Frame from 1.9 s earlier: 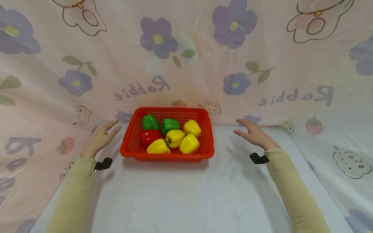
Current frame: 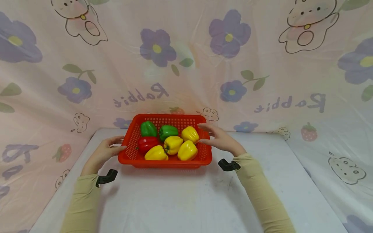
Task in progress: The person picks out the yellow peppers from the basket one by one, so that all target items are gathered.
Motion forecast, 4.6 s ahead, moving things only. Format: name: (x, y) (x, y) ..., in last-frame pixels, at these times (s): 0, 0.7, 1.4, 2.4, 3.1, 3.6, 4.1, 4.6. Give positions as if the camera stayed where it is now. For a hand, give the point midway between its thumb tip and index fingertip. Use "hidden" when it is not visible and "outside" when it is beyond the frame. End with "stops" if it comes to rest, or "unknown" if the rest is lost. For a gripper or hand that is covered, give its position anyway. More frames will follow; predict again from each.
right hand: (200, 134) (192, 142) (189, 145) (189, 148) (188, 151) (188, 151) (188, 152) (187, 149)

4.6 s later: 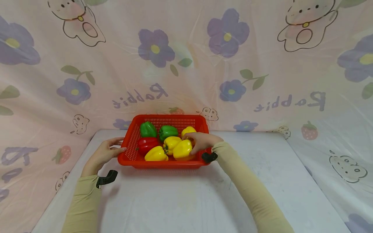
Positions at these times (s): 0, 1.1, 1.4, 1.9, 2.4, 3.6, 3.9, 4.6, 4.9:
yellow bell pepper: (182, 150) (197, 140) (201, 138) (214, 133) (226, 133) (221, 144) stops
right hand: (187, 149) (201, 138) (206, 135) (220, 129) (230, 127) (225, 136) stops

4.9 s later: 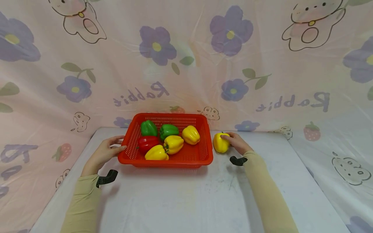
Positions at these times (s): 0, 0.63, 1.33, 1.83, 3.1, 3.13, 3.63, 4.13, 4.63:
right hand: (224, 136) (226, 136) (227, 134) (227, 134) (221, 116) (220, 116) (206, 116) (196, 120) (192, 126)

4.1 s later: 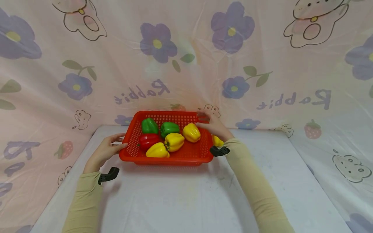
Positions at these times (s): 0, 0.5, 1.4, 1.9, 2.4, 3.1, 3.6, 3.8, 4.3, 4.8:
right hand: (197, 118) (193, 124) (191, 123) (191, 126) (190, 128) (190, 131) (190, 132) stops

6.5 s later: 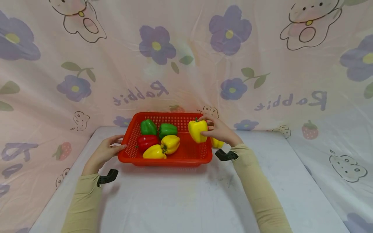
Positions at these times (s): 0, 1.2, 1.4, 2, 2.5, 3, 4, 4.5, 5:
yellow bell pepper: (198, 131) (225, 130) (229, 132) (236, 137) (237, 138) (238, 140) (235, 139) stops
right hand: (201, 128) (228, 126) (233, 127) (241, 132) (243, 133) (244, 135) (241, 134) (242, 134) (247, 130)

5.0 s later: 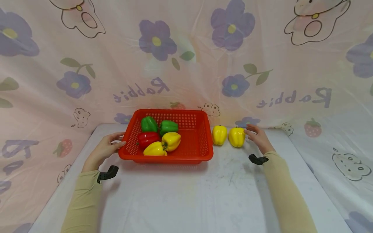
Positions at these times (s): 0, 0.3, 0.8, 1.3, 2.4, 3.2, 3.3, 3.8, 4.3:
right hand: (249, 127) (251, 123) (242, 116) (222, 114) (187, 121) (176, 130) (176, 131) (175, 134) (175, 135)

